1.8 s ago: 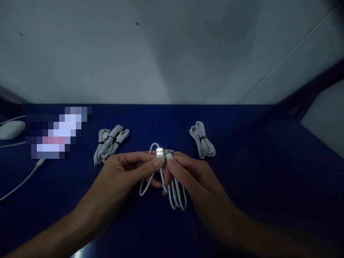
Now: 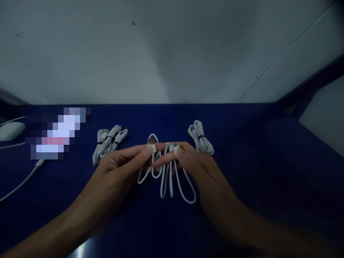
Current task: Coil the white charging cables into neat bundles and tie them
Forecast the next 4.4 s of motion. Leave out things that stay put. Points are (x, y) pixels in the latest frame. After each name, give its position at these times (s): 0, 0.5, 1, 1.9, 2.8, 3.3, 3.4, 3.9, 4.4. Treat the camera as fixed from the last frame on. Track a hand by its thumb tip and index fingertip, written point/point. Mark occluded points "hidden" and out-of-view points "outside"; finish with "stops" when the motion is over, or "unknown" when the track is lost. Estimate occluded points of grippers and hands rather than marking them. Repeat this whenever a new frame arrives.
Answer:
loose white USB charging cable: (167, 168) (166, 161) (162, 164) (164, 171) (165, 174) stops
left hand: (148, 151)/(160, 145) (144, 146)/(155, 139) (143, 151)/(155, 142) (155, 158)/(169, 155) (155, 155)/(164, 173) stops
right hand: (178, 147)/(155, 167) (187, 137)/(174, 150) (175, 144)/(167, 171) (171, 148)/(164, 175) stops

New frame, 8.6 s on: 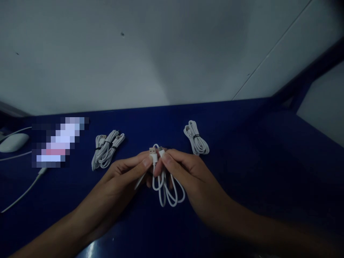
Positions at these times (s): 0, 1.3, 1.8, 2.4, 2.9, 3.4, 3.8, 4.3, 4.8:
left hand: (152, 159)/(160, 172) (151, 159)/(156, 178) (151, 157)/(156, 178) (152, 158)/(158, 177) (151, 158)/(158, 177) (152, 158)/(154, 178) (151, 159)/(157, 178) (149, 158)/(154, 179) (149, 158)/(154, 179)
right hand: (161, 150)/(156, 180) (162, 153)/(160, 180) stops

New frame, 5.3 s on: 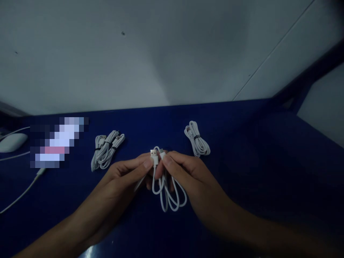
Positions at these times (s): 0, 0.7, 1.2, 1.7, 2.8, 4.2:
left hand: (151, 160)/(157, 180) (150, 160)/(157, 178) (146, 157)/(156, 173) (147, 161)/(150, 173) (152, 169)/(149, 175) (147, 169)/(150, 173)
right hand: (162, 155)/(163, 181) (161, 151)/(162, 182) (167, 148)/(156, 178) (157, 158)/(148, 174) (155, 166)/(161, 184) (156, 167)/(157, 184)

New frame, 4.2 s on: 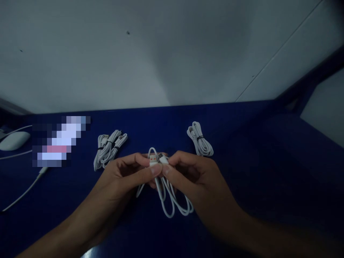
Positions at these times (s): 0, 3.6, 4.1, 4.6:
loose white USB charging cable: (165, 184) (168, 187) (172, 164) (171, 162)
left hand: (151, 169)/(153, 173) (76, 175)/(87, 157) (156, 140)/(158, 134) (153, 154)/(151, 138)
right hand: (160, 167)/(161, 184) (163, 160)/(161, 181) (176, 141)/(165, 151) (172, 145)/(162, 159)

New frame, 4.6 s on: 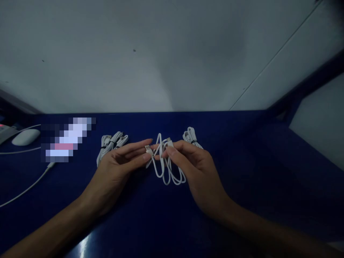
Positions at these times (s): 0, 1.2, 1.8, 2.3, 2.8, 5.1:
loose white USB charging cable: (166, 161) (163, 161) (163, 160) (164, 162) (162, 162) (155, 146)
left hand: (150, 153)/(150, 140) (143, 146)/(144, 134) (146, 152)/(150, 136) (152, 163)/(148, 132) (142, 146)/(148, 151) (133, 134)/(131, 142)
right hand: (166, 145)/(157, 156) (174, 140)/(175, 159) (181, 136)/(173, 150) (176, 137)/(165, 157) (160, 154)/(164, 152) (178, 133)/(172, 149)

